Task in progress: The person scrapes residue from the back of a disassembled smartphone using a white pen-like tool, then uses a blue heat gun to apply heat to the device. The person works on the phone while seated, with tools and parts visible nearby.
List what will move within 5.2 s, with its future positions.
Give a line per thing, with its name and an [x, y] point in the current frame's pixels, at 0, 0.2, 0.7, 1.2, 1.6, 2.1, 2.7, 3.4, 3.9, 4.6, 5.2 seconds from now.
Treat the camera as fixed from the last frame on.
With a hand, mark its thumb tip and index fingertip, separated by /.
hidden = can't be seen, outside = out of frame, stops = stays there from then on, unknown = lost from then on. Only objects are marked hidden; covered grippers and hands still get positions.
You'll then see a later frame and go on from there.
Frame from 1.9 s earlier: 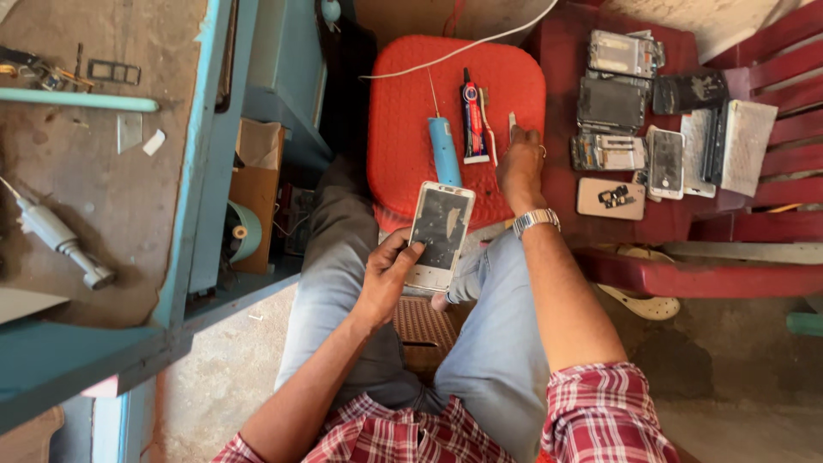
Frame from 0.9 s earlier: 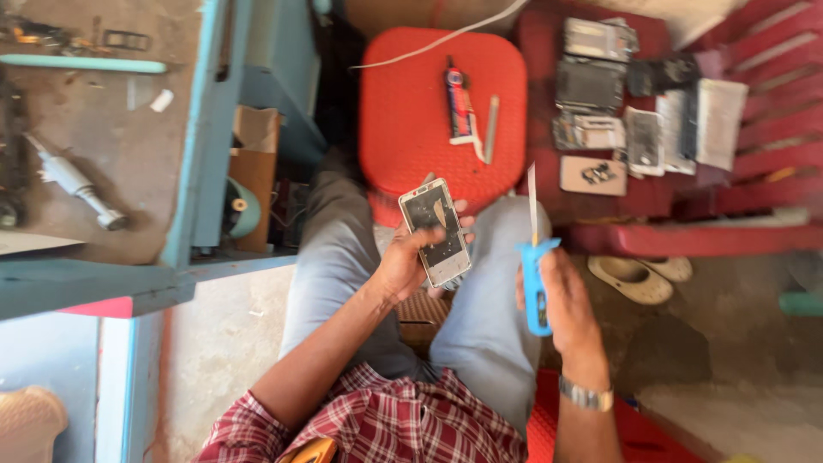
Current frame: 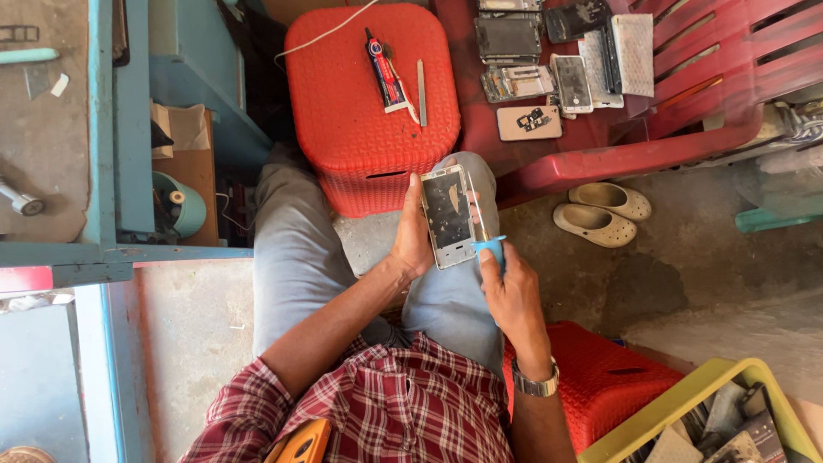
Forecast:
blue handheld tool with metal rod: [490, 252] [482, 249] [477, 244] [475, 245] [475, 245] [474, 245] [472, 244] [471, 244] [473, 247] [468, 246] [465, 247]
left hand: [411, 175]/[464, 178] [410, 177]/[453, 166] [411, 178]/[455, 168] [411, 177]/[454, 168] [411, 177]/[456, 169] [411, 177]/[456, 169] [411, 176]/[456, 169] [411, 178]/[452, 167] [411, 177]/[454, 168] [410, 178]/[454, 169] [410, 177]/[460, 177]
right hand: [483, 252]/[488, 253] [475, 249]/[483, 242] [465, 248]/[485, 234] [464, 249]/[489, 233] [463, 248]/[488, 233] [461, 247]/[486, 232] [461, 248]/[487, 231] [461, 252]/[487, 231] [462, 252]/[488, 231] [456, 251]/[482, 228] [454, 253]/[480, 230]

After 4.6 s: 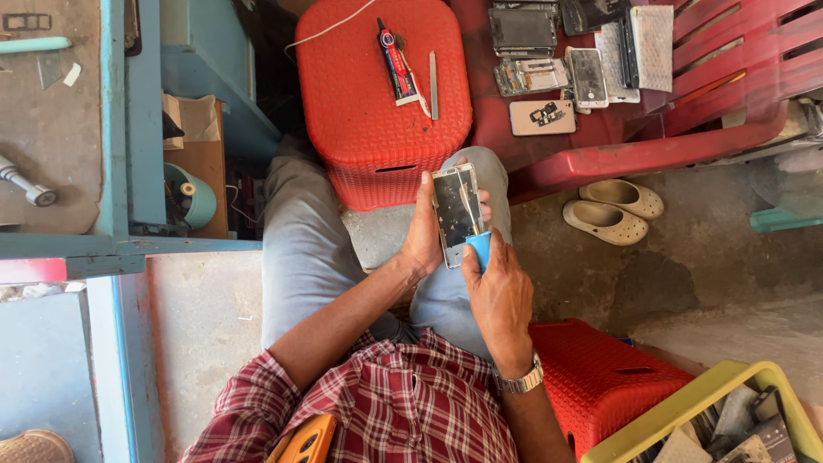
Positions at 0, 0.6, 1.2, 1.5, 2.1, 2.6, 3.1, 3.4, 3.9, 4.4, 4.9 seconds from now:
white disassembled smartphone: [458, 215] [457, 215] [459, 214] [460, 215] [459, 215] [458, 215] [459, 215] [459, 215] [459, 215] [467, 237] [468, 237]
blue handheld tool with metal rod: [480, 246] [477, 247] [485, 248] [478, 248] [475, 247] [473, 248] [476, 248] [472, 249] [485, 251] [510, 245] [513, 248]
left hand: [421, 175]/[466, 166] [421, 174]/[472, 174] [421, 175]/[468, 168] [422, 175]/[467, 167] [421, 174]/[470, 171] [421, 174]/[466, 166] [423, 175]/[460, 161] [422, 175]/[460, 161] [421, 176]/[461, 162] [440, 188]/[481, 203] [457, 198]/[465, 202]
right hand: [467, 250]/[493, 228] [464, 252]/[491, 230] [471, 249]/[499, 228] [465, 251]/[492, 229] [462, 253]/[490, 229] [460, 255]/[488, 229] [462, 252]/[491, 229] [458, 254]/[487, 230] [471, 253]/[500, 230] [487, 247]/[509, 235] [489, 249]/[507, 238]

